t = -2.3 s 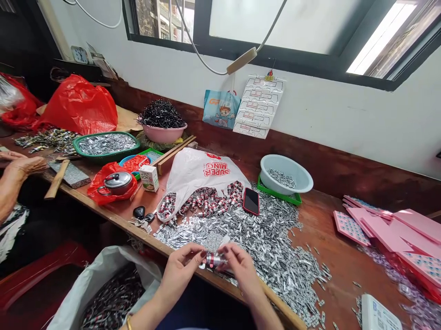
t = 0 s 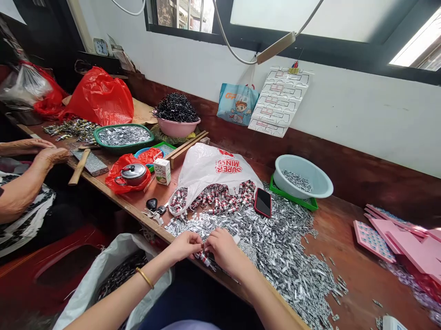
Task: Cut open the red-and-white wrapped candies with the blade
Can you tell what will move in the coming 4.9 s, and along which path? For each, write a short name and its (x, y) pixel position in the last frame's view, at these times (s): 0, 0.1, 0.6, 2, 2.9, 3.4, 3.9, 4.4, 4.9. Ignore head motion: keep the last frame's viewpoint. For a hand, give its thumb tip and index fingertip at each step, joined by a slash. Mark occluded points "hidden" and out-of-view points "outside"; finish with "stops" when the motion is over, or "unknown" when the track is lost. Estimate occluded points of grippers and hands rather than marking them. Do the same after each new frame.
wooden-handled hammer: (269, 288) (269, 288) (269, 288) (238, 278) (266, 281) stops
red-and-white strap with metal clasp: (205, 258) (207, 260) (207, 260) (205, 260) (219, 252) (217, 250) (217, 253) (218, 256) (226, 263)
left hand: (208, 249)/(202, 250) (207, 249)/(202, 250) (210, 249)/(202, 250) (205, 249)/(202, 251) (211, 252)/(216, 251) (213, 247)/(216, 250) (214, 249)/(214, 254) (218, 252)/(219, 258) (222, 258)/(225, 263)
right hand: (209, 245)/(207, 250) (208, 245)/(207, 248) (205, 243)/(209, 247) (239, 281)/(225, 256) (263, 252)/(257, 246) (266, 242)/(263, 244) (221, 247)/(216, 252) (223, 256)/(220, 254) (232, 266)/(226, 262)

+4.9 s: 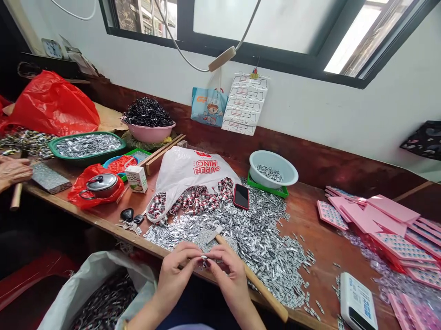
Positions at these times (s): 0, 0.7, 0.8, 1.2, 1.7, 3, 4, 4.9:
wooden-handled hammer: (250, 275) (250, 275) (250, 275) (250, 275) (250, 275) (250, 275) (224, 270) (216, 275)
red-and-white strap with metal clasp: (204, 260) (196, 257) (193, 261) (188, 255) (186, 260) stops
left hand: (199, 256)/(203, 260) (195, 251)/(194, 252) (191, 253)/(189, 258) (185, 244)/(182, 252) (184, 249)/(181, 256) (187, 249)/(184, 254) (186, 251)/(183, 256) (182, 254)/(183, 259)
right hand: (209, 261)/(204, 259) (233, 231)/(235, 235) (230, 231)/(234, 234) (237, 231)/(236, 232) (188, 247)/(189, 248) (192, 249)/(188, 252) (228, 278)/(214, 257) (222, 279)/(205, 257)

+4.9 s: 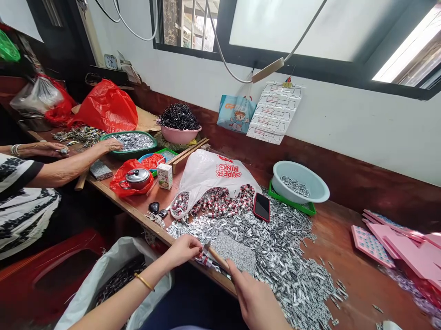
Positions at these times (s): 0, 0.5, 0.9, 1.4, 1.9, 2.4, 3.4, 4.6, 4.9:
wooden-handled hammer: (234, 279) (253, 270) (261, 280) stops
red-and-white strap with metal clasp: (205, 259) (214, 251) (217, 255) (216, 253) (215, 257) (213, 255) (218, 264) (209, 255) (207, 252)
left hand: (201, 251)/(201, 256) (207, 251)/(212, 251) (217, 255)/(217, 255) (211, 249)/(216, 251) (213, 250)/(213, 255) (212, 249)/(213, 255) (215, 259)/(218, 267) unknown
right hand: (240, 284)/(224, 259) (255, 257)/(251, 251) (258, 241)/(257, 245) (265, 244)/(261, 241) (260, 241)/(252, 242) (222, 252)/(217, 255) (224, 263)/(221, 257) (261, 240)/(254, 238) (267, 240)/(264, 240)

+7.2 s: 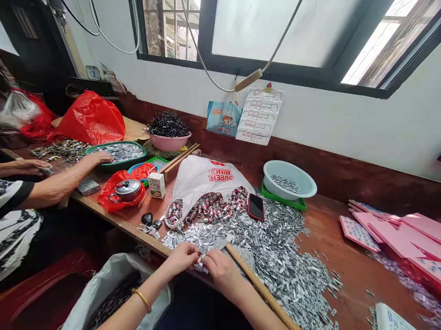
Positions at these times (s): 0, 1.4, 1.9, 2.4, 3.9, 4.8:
wooden-handled hammer: (256, 282) (237, 290) (237, 283) (238, 286) (262, 279) (262, 279)
left hand: (203, 256)/(199, 259) (200, 259)/(198, 263) (201, 259)/(198, 263) (199, 260)/(200, 264) (138, 281)/(121, 291) (200, 215)/(202, 210)
right hand: (206, 263)/(203, 266) (238, 290)/(229, 275) (240, 290)/(229, 270) (238, 287)/(229, 271) (282, 256)/(279, 258) (254, 251)/(250, 253)

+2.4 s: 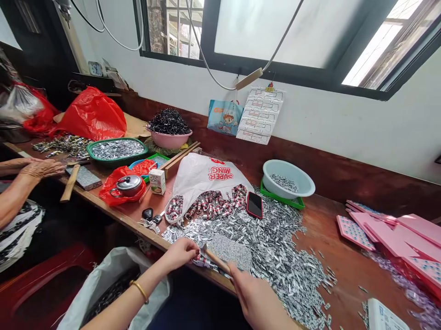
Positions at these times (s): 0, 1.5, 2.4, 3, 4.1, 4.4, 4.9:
wooden-handled hammer: (234, 278) (261, 270) stops
red-and-white strap with metal clasp: hidden hidden hidden (194, 209) (208, 255) (209, 255) (213, 259)
left hand: (197, 255)/(198, 259) (137, 274)/(120, 283) (198, 212)/(201, 207) (197, 211)/(199, 201) (205, 252)/(209, 252) (206, 253)/(212, 254) (209, 256)/(215, 260)
right hand: (235, 280)/(226, 265) (278, 252)/(275, 255) (251, 246)/(247, 248) (243, 251)/(240, 251) (213, 250)/(210, 255) (213, 254)/(211, 255) (217, 259)/(215, 259)

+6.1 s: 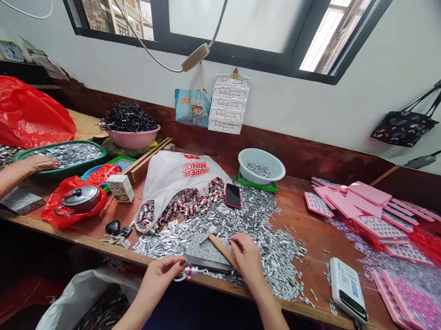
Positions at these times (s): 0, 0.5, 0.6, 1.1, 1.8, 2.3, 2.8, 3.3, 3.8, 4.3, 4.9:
wooden-handled hammer: (233, 262) (233, 262) (233, 262) (233, 262) (233, 262) (233, 262) (233, 262) (233, 262) (233, 262) (230, 274) (199, 288)
red-and-white strap with metal clasp: (191, 271) (180, 266) (181, 266) (184, 270) (186, 292) (178, 282) (179, 267) (181, 268) (179, 267) (181, 269) (184, 268)
left hand: (190, 262)/(190, 263) (181, 257)/(177, 264) (182, 256)/(177, 263) (180, 259)/(180, 263) (186, 281)/(188, 288) (177, 268)/(176, 275) (180, 257)/(176, 261) (181, 258)/(178, 262) (180, 258)/(175, 264) (180, 260)/(177, 263) (177, 261)/(177, 265)
right hand: (227, 243)/(223, 246) (239, 236)/(238, 238) (232, 236)/(231, 238) (203, 255)/(197, 248) (193, 286)/(190, 289) (208, 249)/(203, 252) (185, 257)/(179, 260) (186, 256)/(180, 261) (186, 256)/(183, 259) (226, 263)/(226, 252) (224, 288)/(208, 268)

